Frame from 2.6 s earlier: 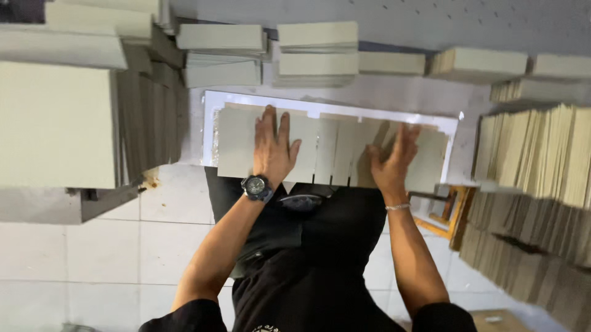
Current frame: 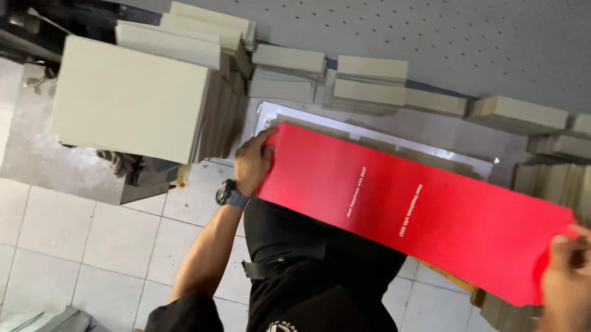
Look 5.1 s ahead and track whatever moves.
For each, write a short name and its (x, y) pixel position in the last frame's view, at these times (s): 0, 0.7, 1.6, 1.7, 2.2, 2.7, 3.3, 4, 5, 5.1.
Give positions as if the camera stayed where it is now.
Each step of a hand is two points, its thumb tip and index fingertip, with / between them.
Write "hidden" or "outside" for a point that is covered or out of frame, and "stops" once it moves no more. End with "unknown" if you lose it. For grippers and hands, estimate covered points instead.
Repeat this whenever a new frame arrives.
red printed cover sheet: (397, 203) (371, 183) (378, 177) (378, 176) (380, 175) (376, 174) (372, 172) (372, 177) stops
left hand: (269, 147)/(274, 131) (263, 139)/(273, 122) (260, 138)/(268, 123) (260, 138)/(267, 122) (260, 138)/(266, 121) (287, 132)/(271, 122) (297, 138)/(275, 119) (295, 138)/(275, 120) (285, 181)/(297, 158) (278, 173)/(295, 157)

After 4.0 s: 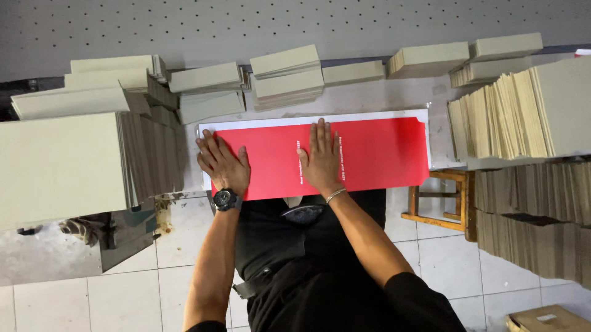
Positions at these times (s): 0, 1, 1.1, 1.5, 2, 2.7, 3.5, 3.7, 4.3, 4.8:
red printed cover sheet: (319, 159) (317, 157) (317, 158) (320, 133) (364, 20) stops
narrow grey cardboard strip: hidden hidden hidden hidden hidden (196, 72) (310, 161) (312, 163) (311, 157) (311, 154)
narrow grey cardboard strip: hidden hidden hidden hidden hidden (275, 57) (329, 163) (330, 169) (327, 157) (328, 154)
left hand: (244, 148)/(217, 137) (249, 191)/(251, 166) (240, 186)/(248, 165) (210, 152)/(212, 140) unknown
right hand: (299, 149)/(315, 124) (392, 187)/(395, 160) (404, 179)/(399, 160) (453, 131)/(457, 126) outside (301, 87)/(298, 69) (325, 169)/(332, 177) (329, 172)/(330, 179) (329, 160)/(336, 170) (328, 154)/(344, 160)

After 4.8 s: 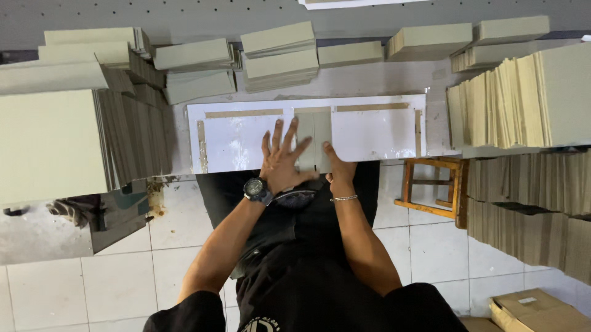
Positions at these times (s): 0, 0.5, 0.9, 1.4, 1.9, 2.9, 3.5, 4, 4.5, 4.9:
large grey cardboard panel: hidden hidden outside outside outside (528, 219) (381, 141) (376, 131) stops
large grey cardboard panel: hidden hidden hidden hidden hidden outside (223, 113) (234, 142) (250, 143) (251, 142)
left hand: (315, 176)/(310, 136) (308, 157)/(300, 114) (309, 156)/(304, 112) (463, 143)/(487, 90) (569, 96)/outside outside (249, 156)/(233, 139) (258, 173)/(242, 161) (267, 165)/(264, 166) (267, 160)/(265, 167)
right hand: (323, 140)/(339, 148) (321, 137)/(343, 149) (348, 142)/(352, 155) (571, 160)/outside outside (504, 250)/(523, 254) (388, 166)/(397, 163) (380, 155)/(388, 156) (331, 157)/(339, 148) (283, 140)/(287, 117)

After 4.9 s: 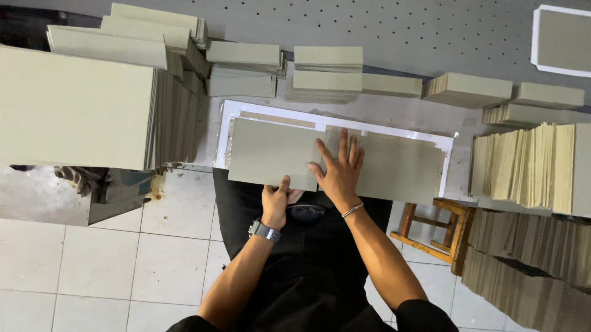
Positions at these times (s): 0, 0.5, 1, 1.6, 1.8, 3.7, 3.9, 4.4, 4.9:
red printed cover sheet: hidden hidden hidden hidden hidden (424, 153) (366, 179) (346, 178) (346, 178)
left hand: (286, 176)/(282, 181) (287, 182)/(284, 190) (309, 151)/(308, 130) (314, 148)/(308, 122) (313, 146)/(307, 121) (280, 146)/(264, 139) (246, 147)/(245, 136) (236, 138)/(240, 122) (238, 137)/(246, 120)
right hand: (309, 162)/(319, 141) (348, 154)/(358, 134) (369, 157)/(378, 139) (386, 126)/(418, 107) (377, 52)/(406, 20) unknown

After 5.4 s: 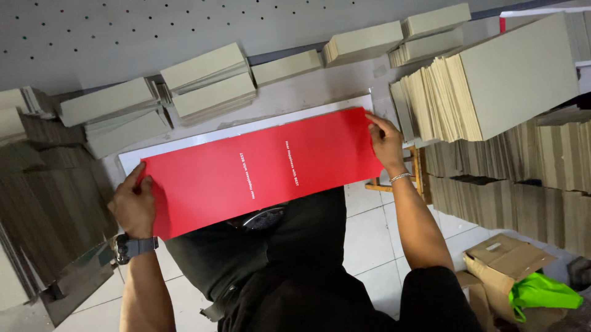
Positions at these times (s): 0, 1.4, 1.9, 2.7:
left hand: (148, 178)/(142, 163) (170, 174)/(139, 161) stops
right hand: (370, 123)/(365, 113) (190, 183)/(193, 151) (330, 134)/(347, 110) (232, 167)/(243, 134)

